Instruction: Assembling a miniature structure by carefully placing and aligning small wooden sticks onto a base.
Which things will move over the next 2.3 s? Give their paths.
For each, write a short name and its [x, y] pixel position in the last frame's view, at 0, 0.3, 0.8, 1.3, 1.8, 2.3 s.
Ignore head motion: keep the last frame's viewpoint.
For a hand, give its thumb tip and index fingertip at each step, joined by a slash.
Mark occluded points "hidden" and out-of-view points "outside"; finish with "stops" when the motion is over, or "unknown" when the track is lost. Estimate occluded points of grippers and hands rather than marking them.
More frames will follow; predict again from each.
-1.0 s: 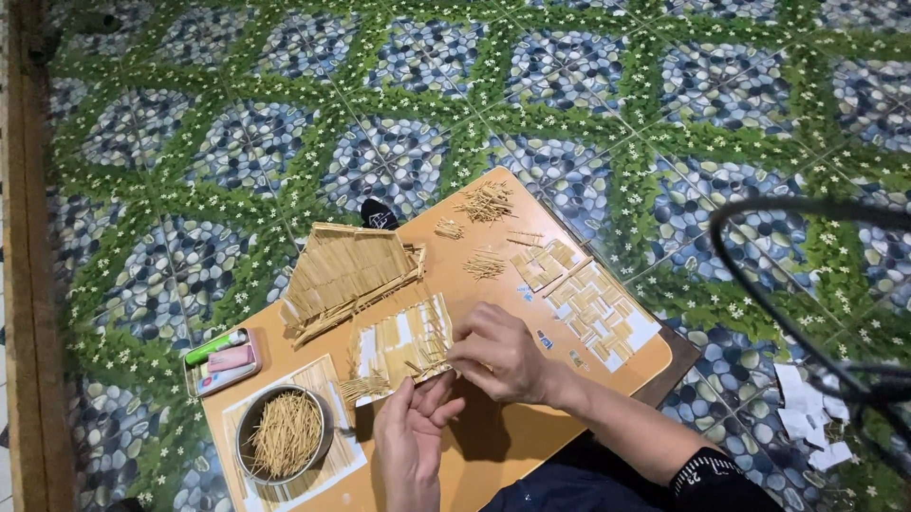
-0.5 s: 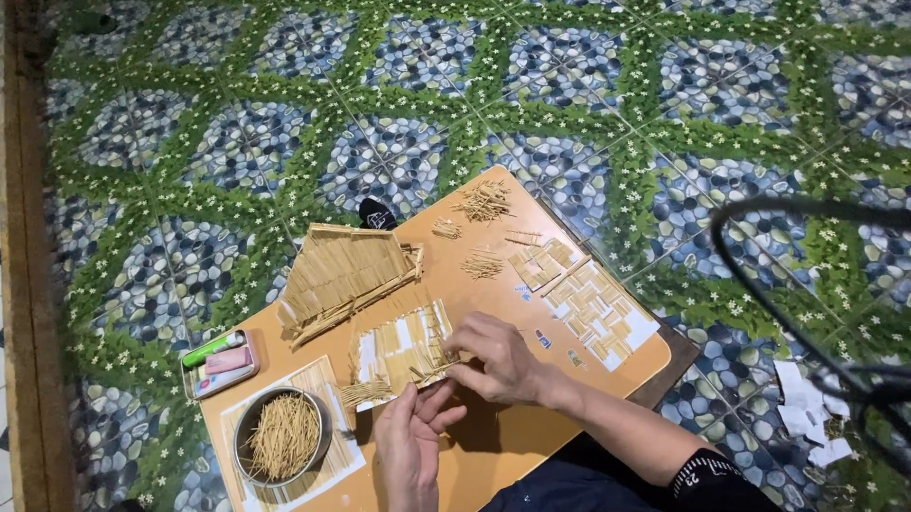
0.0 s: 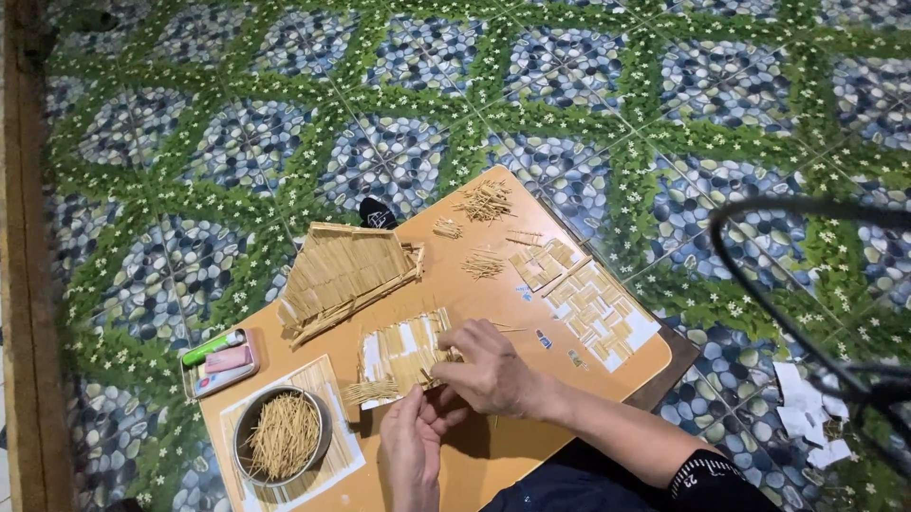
left hand: [413, 389]/[425, 394] [416, 391]/[429, 393] [417, 389]/[429, 392] [416, 393]/[427, 397] [417, 407]/[435, 408] [434, 408]/[428, 377]
right hand: [439, 373]/[441, 370] [437, 385]/[442, 378] [441, 388]/[440, 378] [448, 372]/[441, 370] [474, 376]/[478, 374] [473, 370]/[472, 366]

